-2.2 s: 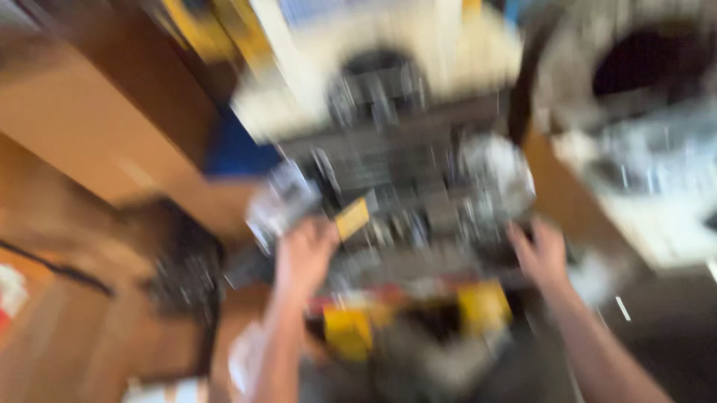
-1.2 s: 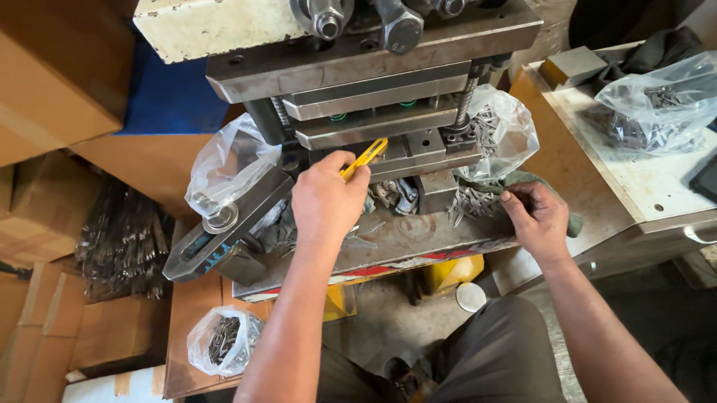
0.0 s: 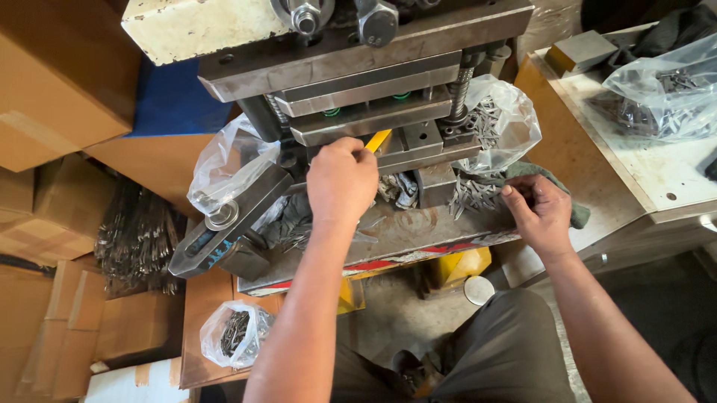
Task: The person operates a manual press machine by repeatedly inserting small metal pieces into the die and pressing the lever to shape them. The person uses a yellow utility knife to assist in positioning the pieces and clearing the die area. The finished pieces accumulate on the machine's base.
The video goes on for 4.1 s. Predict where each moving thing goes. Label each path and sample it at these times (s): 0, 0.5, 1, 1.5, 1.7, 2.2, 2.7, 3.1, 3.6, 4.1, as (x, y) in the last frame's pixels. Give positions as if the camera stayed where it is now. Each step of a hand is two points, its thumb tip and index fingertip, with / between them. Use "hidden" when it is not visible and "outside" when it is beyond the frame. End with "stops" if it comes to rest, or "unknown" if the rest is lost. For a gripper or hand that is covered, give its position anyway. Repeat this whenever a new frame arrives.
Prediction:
yellow utility knife: (374, 143) (385, 157) (278, 242) (282, 244) (281, 242) (291, 225) (348, 155) (355, 143) stops
left hand: (366, 152)/(363, 149) (377, 180)/(367, 171) (283, 261)/(274, 257) (286, 264)/(276, 259) (285, 263)/(275, 258) (280, 253)/(277, 245) (346, 154)/(337, 154) (351, 144)/(349, 146) (362, 147)/(354, 153) (356, 143)/(353, 140)
right hand: (505, 188)/(510, 188) (497, 185)/(501, 178) (393, 174)/(398, 117) (436, 159)/(422, 151) (498, 115)/(501, 119) (515, 170)/(523, 163) (501, 187)/(503, 174) (504, 187)/(504, 178) (502, 185)/(502, 177) (499, 185)/(500, 177)

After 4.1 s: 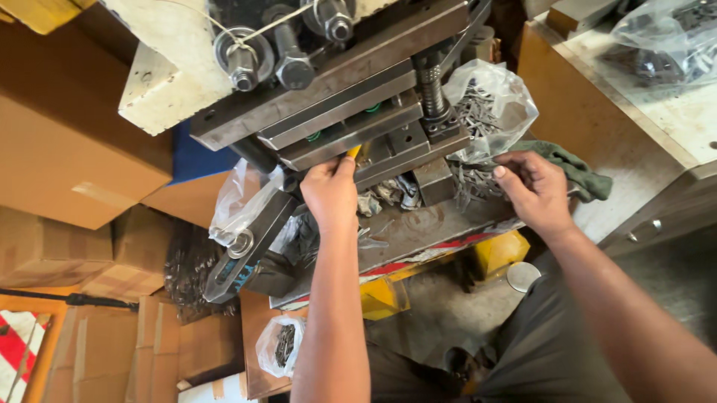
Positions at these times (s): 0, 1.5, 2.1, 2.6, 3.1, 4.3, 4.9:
yellow utility knife: (352, 153) (292, 258) (294, 256) (293, 254) (291, 254) (301, 254) (301, 257)
left hand: (350, 156)/(348, 154) (299, 273)/(289, 276) (299, 270)/(289, 273) (298, 267)/(286, 272) (295, 268)/(285, 270) (308, 269)/(298, 276) (311, 271)/(301, 277)
right hand: (497, 173)/(499, 165) (410, 157)/(401, 150) (409, 148)/(405, 128) (375, 164)/(380, 108) (367, 155)/(380, 105) (464, 231)/(467, 198) (463, 238)/(466, 203)

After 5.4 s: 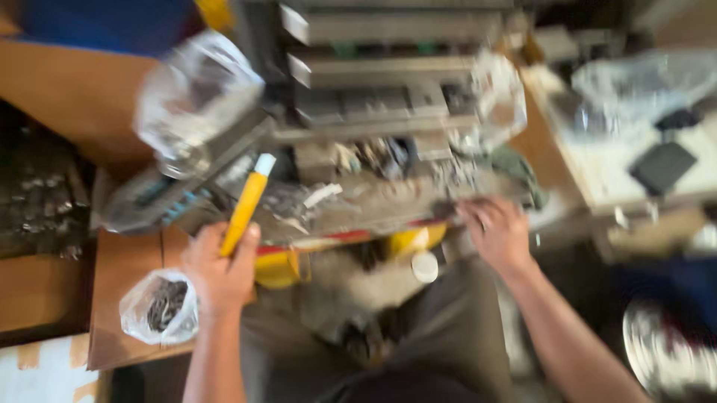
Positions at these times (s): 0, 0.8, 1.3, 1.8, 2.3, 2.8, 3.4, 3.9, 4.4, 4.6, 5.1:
yellow utility knife: (247, 206) (235, 203) (238, 209) (235, 211) (234, 209) (237, 206) (238, 204) (237, 200) (237, 205) (237, 204) (270, 131)
left hand: (254, 229)/(233, 232) (236, 224)/(220, 224) (239, 230)/(224, 229) (235, 232)/(221, 229) (236, 231)/(220, 229) (236, 226)/(221, 227) (240, 224)/(222, 228) (240, 221)/(223, 223) (241, 227)/(223, 227) (240, 224)/(223, 224) (255, 155)/(244, 149)
right hand: (461, 212)/(461, 206) (341, 114)/(364, 59) (347, 104)/(372, 54) (354, 93)/(375, 52) (358, 91)/(377, 53) (360, 108)/(387, 50) (356, 122)/(394, 54) (373, 129)/(408, 42) (374, 121)/(402, 45) (370, 136)/(395, 56) (312, 134)/(322, 65)

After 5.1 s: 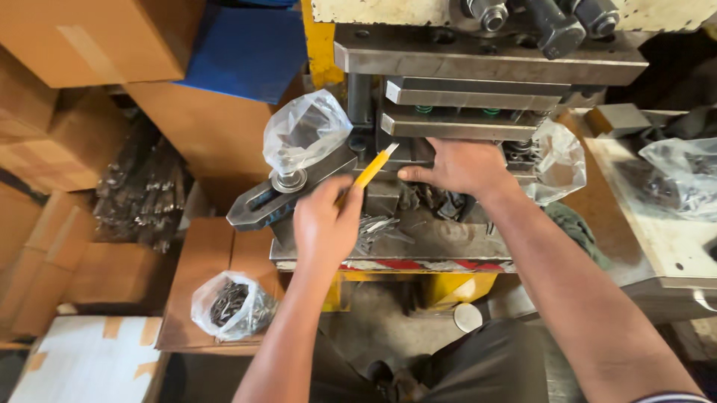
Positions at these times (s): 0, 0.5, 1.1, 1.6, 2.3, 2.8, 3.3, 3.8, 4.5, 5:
yellow utility knife: (371, 171) (387, 151) (350, 187) (333, 212) (393, 154) (397, 159) (383, 165) (320, 242) (364, 346) (344, 334)
left hand: (357, 188)/(348, 182) (379, 154)/(373, 153) (341, 206)/(334, 205) (319, 237)/(318, 233) (381, 157)/(378, 157) (387, 167)/(380, 165) (374, 177)/(367, 176) (310, 276)/(307, 269) (357, 375)/(355, 359) (339, 364)/(343, 350)
right hand: (400, 178)/(415, 125) (401, 182)/(415, 135) (392, 172)/(389, 150) (329, 138)/(320, 121) (407, 185)/(427, 133) (402, 187)/(425, 133) (399, 189)/(424, 128) (401, 182)/(424, 130) (513, 113)/(453, 93) (496, 116)/(439, 108)

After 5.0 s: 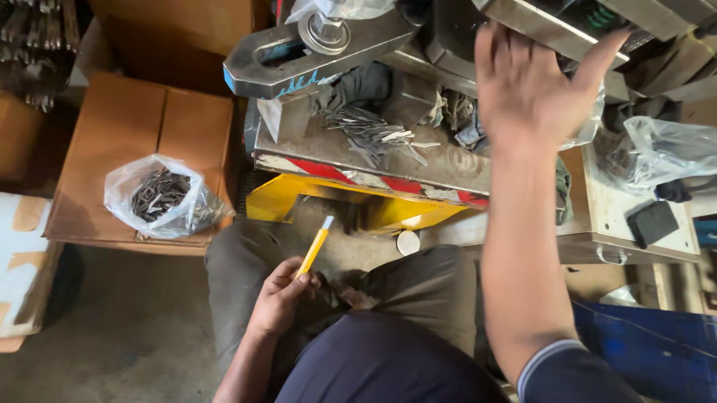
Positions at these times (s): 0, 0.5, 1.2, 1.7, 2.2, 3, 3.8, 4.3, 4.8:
yellow utility knife: (315, 249) (325, 190) (348, 118) (357, 111) (359, 101) stops
left hand: (306, 278)/(310, 264) (310, 219)/(312, 209) (334, 145)/(333, 129) (340, 141)/(338, 126) (343, 133)/(340, 115) (345, 134)/(344, 114) (344, 131)/(343, 110) (340, 136)/(341, 115) (346, 128)/(340, 108)
right hand: (617, 48)/(535, 15) (427, 177)/(434, 161) (432, 173)/(437, 172) (434, 170)/(440, 171) (510, 120)/(511, 114) (459, 64)/(497, 19) (463, 71)/(503, 19) (458, 88)/(508, 18) (587, 78)/(561, 47)

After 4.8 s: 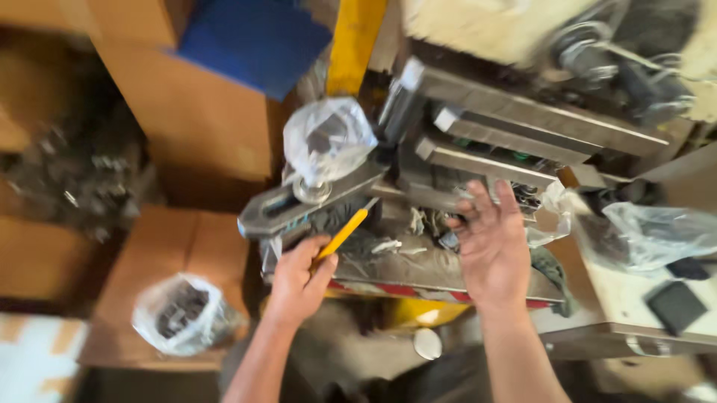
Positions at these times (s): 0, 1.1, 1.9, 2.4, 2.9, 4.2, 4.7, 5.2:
yellow utility knife: (344, 233) (332, 233) (349, 241) (346, 243) (344, 245) (423, 205) (467, 198) (476, 202)
left hand: (332, 254)/(326, 238) (322, 261)/(320, 244) (330, 266)/(330, 261) (328, 266)/(327, 259) (327, 267)/(327, 263) (409, 217)/(396, 207) (463, 203)/(455, 198) (471, 207)/(460, 202)
right hand: (503, 211)/(488, 179) (531, 201)/(482, 169) (487, 278)/(491, 293) (487, 285)/(494, 297) (487, 287)/(495, 298) (488, 294)/(494, 302) stops

